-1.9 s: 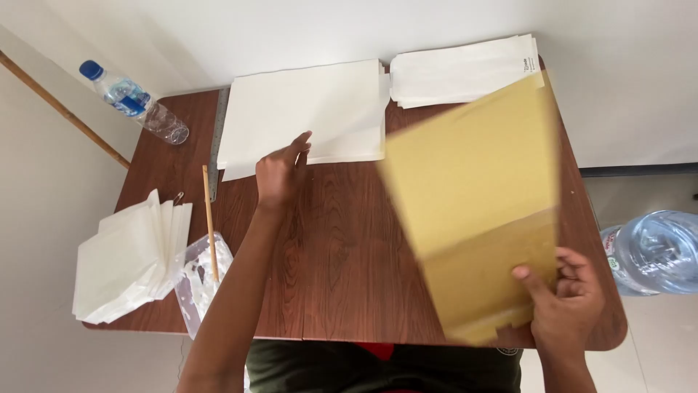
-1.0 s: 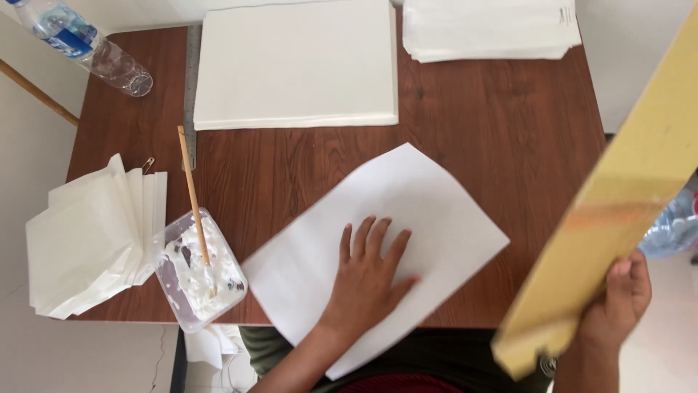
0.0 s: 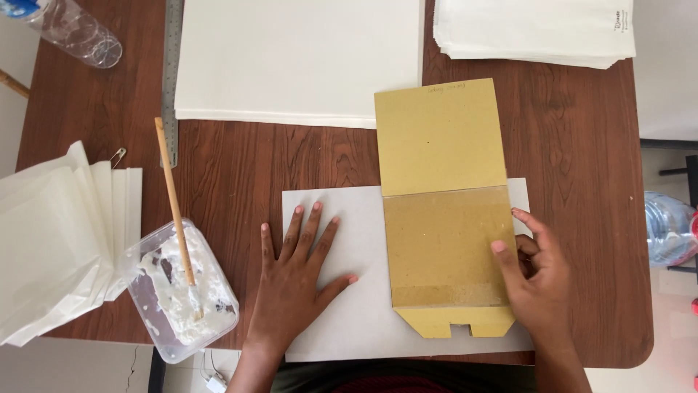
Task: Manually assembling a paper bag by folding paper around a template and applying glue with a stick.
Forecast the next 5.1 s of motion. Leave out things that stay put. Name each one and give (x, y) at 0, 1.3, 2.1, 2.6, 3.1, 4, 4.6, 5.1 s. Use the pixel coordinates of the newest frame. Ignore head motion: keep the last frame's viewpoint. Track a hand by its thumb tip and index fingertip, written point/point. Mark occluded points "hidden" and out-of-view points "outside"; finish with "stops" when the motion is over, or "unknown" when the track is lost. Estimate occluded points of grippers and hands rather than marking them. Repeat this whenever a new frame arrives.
left hand: (358, 278)/(332, 218) (350, 276)/(332, 220) (351, 279)/(335, 224) (350, 278)/(333, 224) (351, 279)/(333, 223) (352, 278)/(333, 223) (347, 281)/(326, 232) (288, 364)/outside
right hand: (495, 247)/(515, 211) (457, 332)/(453, 290) (486, 329)/(469, 306) (479, 325)/(470, 303) (479, 325)/(471, 302) (465, 333)/(469, 300) stops

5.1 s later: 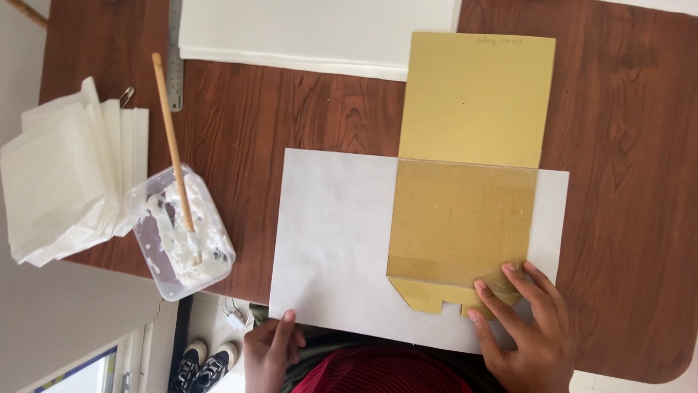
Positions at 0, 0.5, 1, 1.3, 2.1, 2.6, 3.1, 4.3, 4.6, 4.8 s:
white paper sheet: (418, 251) (451, 261) (470, 260) (469, 259) (462, 262) (466, 257) (466, 257) (466, 257) (474, 258) (465, 256)
left hand: (290, 313)/(300, 341) (458, 390)/(423, 387) (494, 369)/(472, 345) (479, 354)/(474, 338) (441, 297)/(459, 212) (439, 296)/(458, 217) (438, 279)/(456, 213) (490, 307)/(498, 230) (488, 312)/(508, 228) (489, 310)/(512, 228)
right hand: (472, 313)/(480, 288) (478, 313)/(484, 290) (514, 315)/(518, 274) (538, 326)/(540, 277) (495, 314)/(502, 287) (504, 312)/(508, 291) (390, 367)/(380, 314) (537, 312)/(562, 281) (525, 319)/(552, 279) (536, 307)/(576, 262)

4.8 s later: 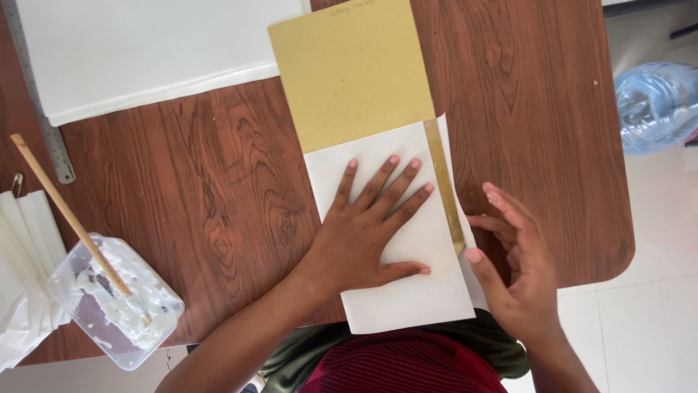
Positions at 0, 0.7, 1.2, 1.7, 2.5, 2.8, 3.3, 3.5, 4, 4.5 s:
white paper sheet: (395, 226) (385, 232) (360, 219) (359, 218) (353, 220) (353, 220) (353, 220) (353, 220) (359, 219) (369, 211)
left hand: (432, 270)/(429, 184) (408, 224)/(425, 184) (393, 222)/(393, 168) (403, 221)/(390, 170) (401, 206)/(390, 150) (391, 197)/(383, 138) (391, 198)/(384, 141) (392, 198)/(385, 141) (406, 238)/(378, 152) (408, 273)/(385, 155)
right hand: (468, 254)/(491, 198) (456, 258)/(441, 218) (428, 309)/(425, 286) (447, 309)/(430, 297) (397, 257)/(402, 177) (387, 261)/(398, 170) (404, 381)/(403, 300) (409, 379)/(404, 307) (432, 303)/(442, 264) (446, 282)/(462, 253)

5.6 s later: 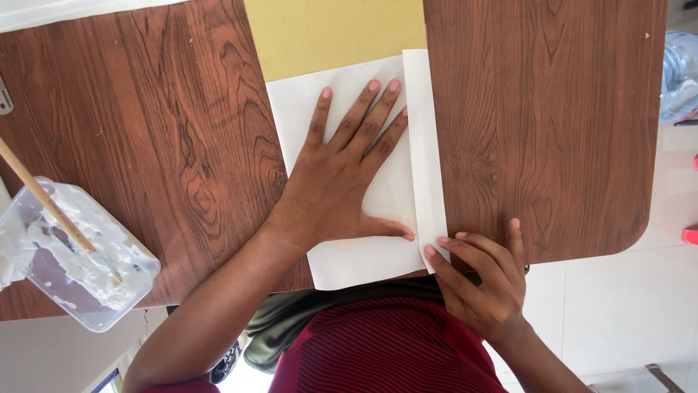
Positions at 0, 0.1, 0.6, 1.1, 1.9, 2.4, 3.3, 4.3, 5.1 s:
white paper sheet: (363, 172) (363, 173) (360, 172) (363, 176) (363, 176) (363, 176) (382, 170) (403, 195) (403, 195)
wooden glue stick: (46, 200) (46, 200) (46, 200) (46, 200) (46, 200) (46, 200) (46, 200) outside (141, 134)
left hand: (421, 242)/(404, 109) (422, 244)/(398, 101) (416, 245)/(413, 113) (414, 245)/(410, 115) (418, 240)/(401, 104) (418, 239)/(405, 104) (421, 220)/(407, 113) (454, 198)/(440, 132) (451, 217)/(423, 123)
right hand: (435, 259)/(430, 253) (433, 259)/(429, 251) (432, 266)/(422, 259) (431, 305)/(426, 280) (404, 230)/(421, 132) (410, 330)/(425, 272) (476, 265)/(482, 245) outside/(14, 184) (177, 8)/(254, 48)

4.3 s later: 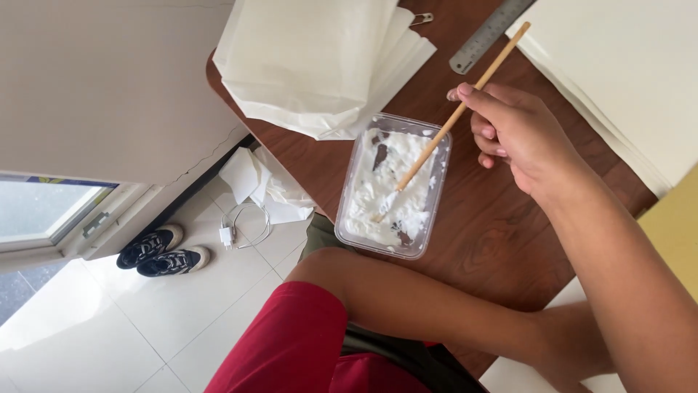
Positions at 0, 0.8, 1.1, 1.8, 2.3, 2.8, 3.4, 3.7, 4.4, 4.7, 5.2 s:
wooden glue stick: (450, 124) outside outside outside outside outside outside outside outside outside outside
left hand: (584, 387)/(632, 344) outside/(661, 338) outside/(684, 332) outside/(697, 334) outside/(697, 330) outside/(690, 325) outside/(696, 328) outside/(692, 327) outside/(697, 328) outside/(695, 328) outside/(695, 327)
right hand: (468, 88)/(449, 101) outside outside outside outside outside outside outside outside outside outside

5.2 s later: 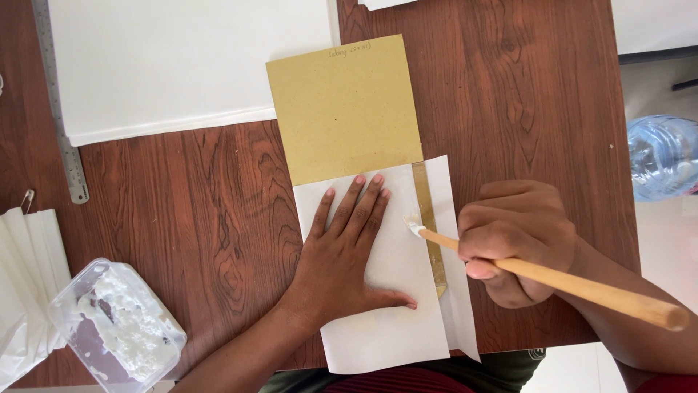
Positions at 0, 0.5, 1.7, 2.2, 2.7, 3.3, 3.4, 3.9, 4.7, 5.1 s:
wooden glue stick: (507, 262) (503, 175) (527, 252) (366, 228) (279, 216) (110, 289) (179, 220) (488, 181) (556, 187) (553, 347)
left hand: (418, 308)/(381, 192) (417, 309)/(380, 190) (415, 312)/(375, 190) (433, 305)/(403, 199) (448, 198)/(452, 174) (427, 206)/(423, 178) (422, 217)/(414, 178) (453, 291)/(417, 175) (446, 298)/(410, 177) (447, 297)/(409, 175)
right hand: (463, 257)/(470, 262) (473, 190)/(468, 192) (500, 262)/(485, 260) unknown

